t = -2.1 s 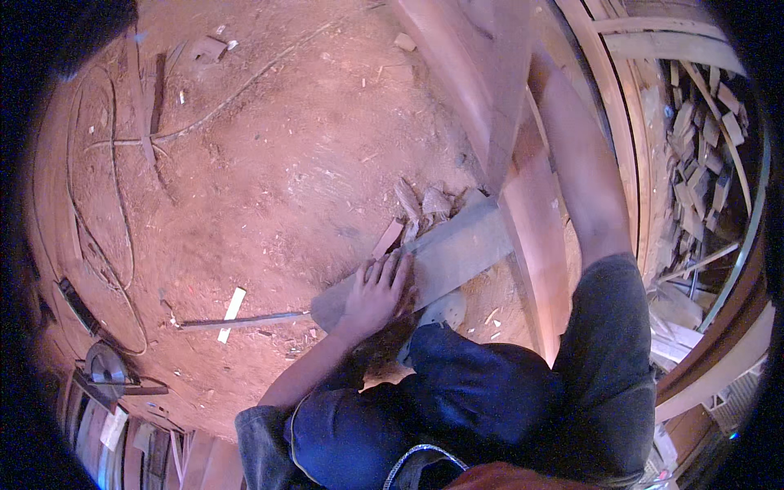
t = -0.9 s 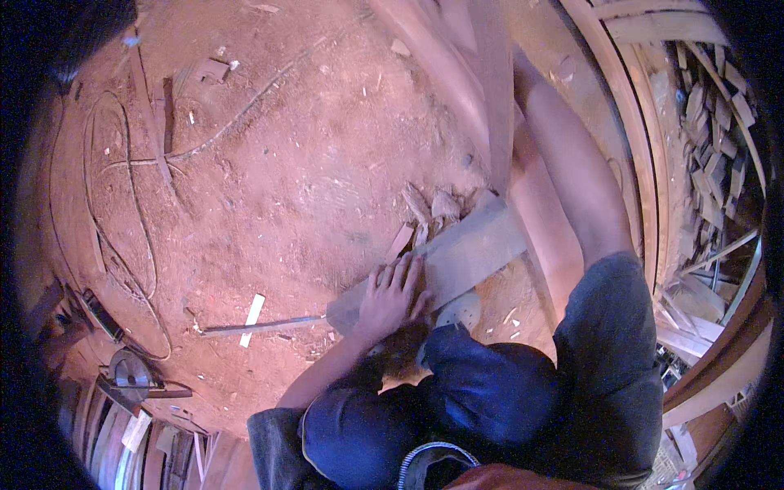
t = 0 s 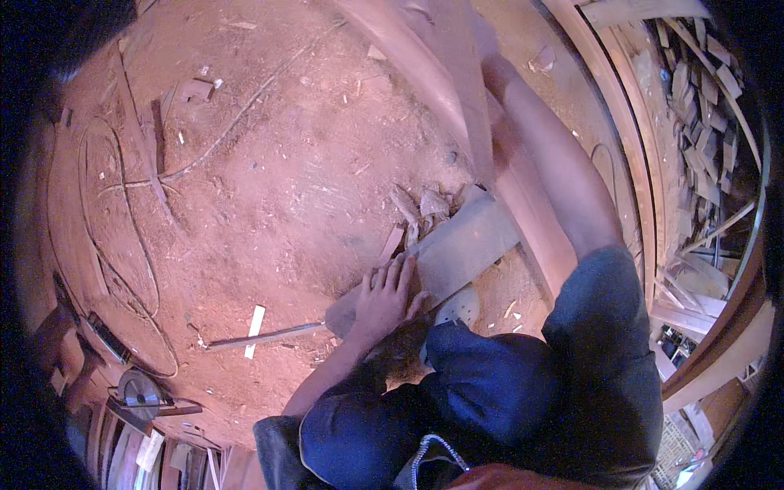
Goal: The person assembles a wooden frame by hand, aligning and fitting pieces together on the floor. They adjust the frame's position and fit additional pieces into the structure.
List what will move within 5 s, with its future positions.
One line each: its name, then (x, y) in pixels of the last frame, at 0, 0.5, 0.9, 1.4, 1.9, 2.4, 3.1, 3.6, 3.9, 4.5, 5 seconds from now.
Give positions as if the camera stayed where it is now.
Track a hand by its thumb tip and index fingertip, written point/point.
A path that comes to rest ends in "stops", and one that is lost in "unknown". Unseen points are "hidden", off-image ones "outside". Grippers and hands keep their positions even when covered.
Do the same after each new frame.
left hand: (419, 292)/(403, 256) (423, 288)/(409, 255) (424, 292)/(409, 257) (423, 297)/(407, 258) (427, 294)/(409, 256) (426, 296)/(408, 255) (426, 297)/(404, 256) (431, 301)/(408, 260) (433, 301)/(408, 256) (432, 299)/(407, 255) (423, 294)/(400, 252)
right hand: (402, 15)/outside (445, 10)/(447, 3) outside (408, 6)/outside (414, 24)/(418, 9) (397, 4)/outside (406, 6)/outside (422, 21)/(427, 5) (418, 3)/outside (414, 9)/(413, 3) (417, 19)/(410, 9)

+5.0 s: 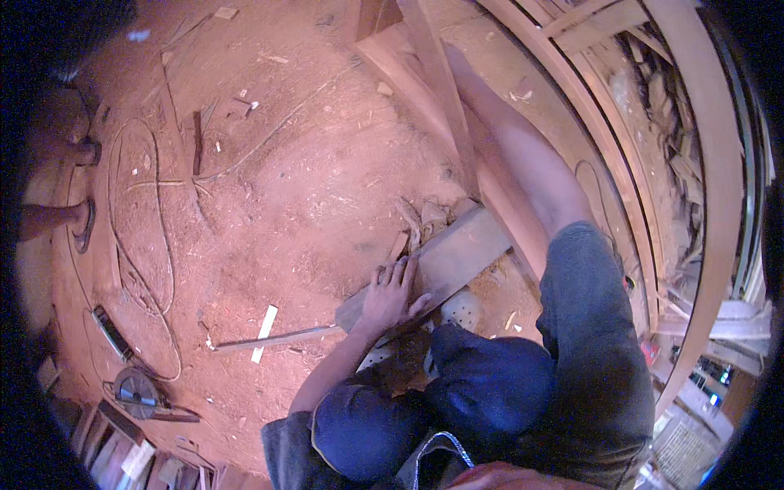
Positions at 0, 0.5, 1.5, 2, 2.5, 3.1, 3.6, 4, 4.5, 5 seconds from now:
small folded piece of sandpaper: hidden (548, 366) (561, 371) (577, 403) (602, 372) (599, 371) (596, 371) (593, 372) (595, 381) (598, 383)
left hand: (426, 295)/(405, 257) (410, 277)/(395, 245) (548, 359)/(571, 340) (572, 405)/(584, 399) (599, 376)/(603, 368) (597, 377)/(603, 369) (595, 375)/(601, 367) (591, 377)/(599, 369) (591, 385)/(599, 378) (593, 383)/(600, 377)
right hand: (419, 58)/(413, 50) (550, 357)/(547, 359) (570, 374)/(565, 360) (567, 425)/(568, 416) (524, 444)/(520, 443) (535, 428)/(531, 431) stops

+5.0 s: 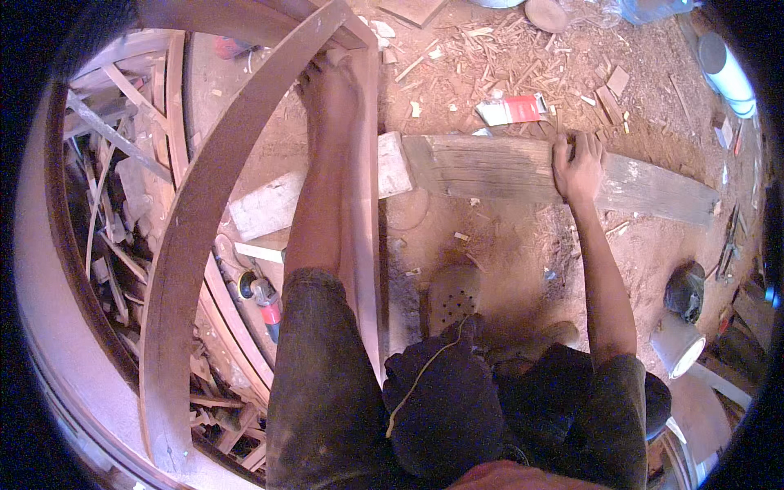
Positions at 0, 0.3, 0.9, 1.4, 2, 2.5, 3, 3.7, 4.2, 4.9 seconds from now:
small folded piece of sandpaper: (336, 58) (337, 85) (347, 80) (337, 99) (310, 67) (327, 88) (328, 93) (347, 98) (342, 109) (338, 84)
left hand: (350, 79)/(325, 75) (347, 88)/(328, 81) (351, 80)/(329, 78) (347, 97)/(319, 94) (320, 72)/(300, 79) (324, 91)/(307, 95) (339, 91)/(312, 88) (356, 93)/(328, 86) (352, 101)/(324, 95) (342, 81)/(331, 74)

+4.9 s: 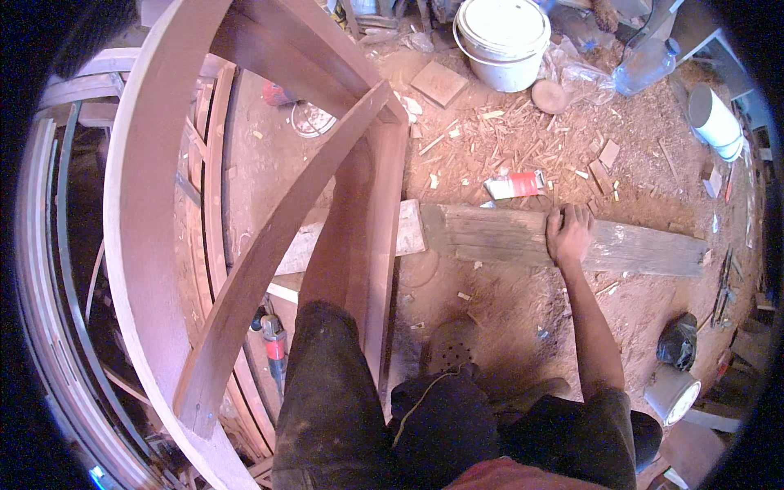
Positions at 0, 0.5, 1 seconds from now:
small folded piece of sandpaper: (367, 151) (367, 134) (362, 150)
left hand: (370, 148)/(361, 140) (369, 140)/(356, 133) (364, 154)/(343, 151)

